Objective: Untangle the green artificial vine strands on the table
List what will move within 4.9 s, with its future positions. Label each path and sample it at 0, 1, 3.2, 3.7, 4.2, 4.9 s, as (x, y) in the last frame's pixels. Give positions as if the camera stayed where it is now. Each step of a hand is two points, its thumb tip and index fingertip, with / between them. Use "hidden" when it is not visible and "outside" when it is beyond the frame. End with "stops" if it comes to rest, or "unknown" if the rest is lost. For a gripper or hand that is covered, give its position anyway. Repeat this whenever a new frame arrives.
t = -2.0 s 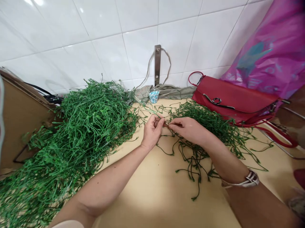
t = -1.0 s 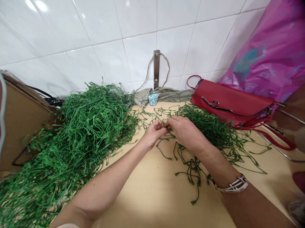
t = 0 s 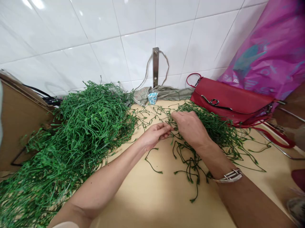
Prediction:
small pile of dark green vine strands: (210, 127) (210, 127) (210, 127) (197, 128) (177, 125) (177, 127)
left hand: (177, 128)/(172, 132) (162, 118)/(164, 114) unknown
right hand: (177, 118)/(174, 123) (197, 116)/(195, 120) (190, 111)/(194, 116) (193, 115)/(199, 113) (166, 120)/(169, 114) (164, 119)/(165, 115)

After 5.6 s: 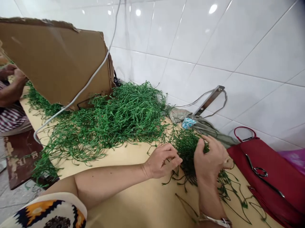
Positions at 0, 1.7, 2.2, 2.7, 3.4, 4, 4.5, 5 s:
small pile of dark green vine strands: (192, 152) (204, 167) stops
branched green artificial vine sprig: hidden (301, 140) (208, 161) (195, 153) (188, 148) stops
left hand: (182, 160)/(178, 166) (138, 139)/(138, 134) (213, 147)/(211, 144) (189, 159)/(194, 160) (181, 151)/(189, 149) (190, 151)/(184, 155) (189, 151)/(180, 156) (189, 151)/(183, 155)

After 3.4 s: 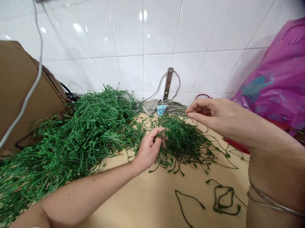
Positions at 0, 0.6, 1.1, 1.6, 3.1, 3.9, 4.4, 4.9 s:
left hand: (161, 137)/(167, 132) (166, 133)/(165, 140) (166, 133)/(162, 143) (165, 133)/(163, 140) (162, 131)/(164, 134) (171, 139)/(171, 140) (166, 134)/(166, 136) (166, 134)/(165, 135)
right hand: (184, 115)/(187, 118) (175, 129)/(177, 133) (204, 111)/(202, 113) (174, 122)/(171, 125) (181, 124)/(177, 126) (188, 116)/(184, 115) (175, 128)/(174, 129) (176, 130)/(175, 133)

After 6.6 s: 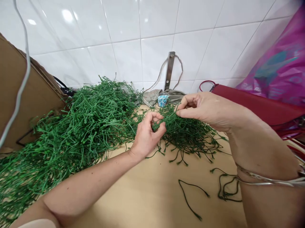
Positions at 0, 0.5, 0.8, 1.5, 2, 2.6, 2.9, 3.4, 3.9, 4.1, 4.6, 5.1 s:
branched green artificial vine sprig: (165, 119) (164, 118) (166, 119) (164, 118) (162, 116) (162, 115) (163, 115) (165, 122) (163, 126) (161, 127) (164, 120) (161, 117)
left hand: (162, 124)/(161, 119) (159, 122)/(163, 121) (165, 122)/(170, 122) (159, 118)/(160, 119) (161, 117)/(158, 120) (158, 116)/(155, 120) (158, 116)/(157, 120) (164, 119)/(169, 124) (162, 117)/(166, 122) (158, 115)/(162, 121) (159, 112)/(161, 119) (167, 120)/(163, 120)
right hand: (178, 115)/(180, 114) (177, 121)/(176, 117) (181, 115)/(177, 109) (192, 104)/(193, 104) (167, 118)/(170, 117) (171, 115)/(169, 114) (174, 116)/(176, 117) (180, 111)/(176, 112) (209, 101)/(213, 103) (190, 107)/(191, 108) (180, 111)/(180, 109) (159, 112)/(169, 117)

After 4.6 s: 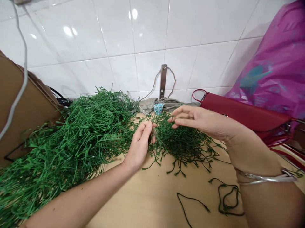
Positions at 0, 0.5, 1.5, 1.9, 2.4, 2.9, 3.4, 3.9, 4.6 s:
branched green artificial vine sprig: (159, 130) (156, 127) (158, 125) (161, 125) (165, 129) (159, 126) (159, 125) (157, 122) (157, 125)
left hand: (154, 122)/(156, 129) (162, 130)/(158, 130) (162, 127)/(157, 132) (160, 127)/(159, 133) (156, 127)/(156, 136) (155, 128)/(155, 136) (155, 127)/(156, 134) (154, 127)/(155, 134) (154, 127)/(154, 135)
right hand: (174, 121)/(175, 118) (154, 123)/(163, 128) (161, 126)/(163, 125) (166, 124)/(169, 126) (183, 116)/(178, 116) (164, 123)/(166, 128) (165, 117)/(166, 123) (161, 116)/(165, 123) (163, 124)/(164, 126)

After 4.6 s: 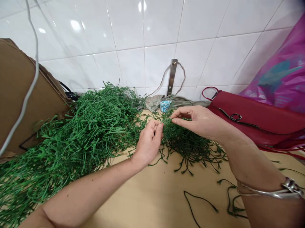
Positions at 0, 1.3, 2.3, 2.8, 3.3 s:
branched green artificial vine sprig: (166, 122) (164, 122) (160, 114) (177, 119) (173, 125)
left hand: (162, 124)/(162, 132) (151, 111)/(154, 124) (171, 119)/(159, 129) (173, 125)/(170, 132) (183, 130)/(173, 137)
right hand: (172, 121)/(173, 124) (172, 118)/(177, 118) (168, 120)/(166, 122) (197, 111)/(192, 111) (169, 126)/(171, 129)

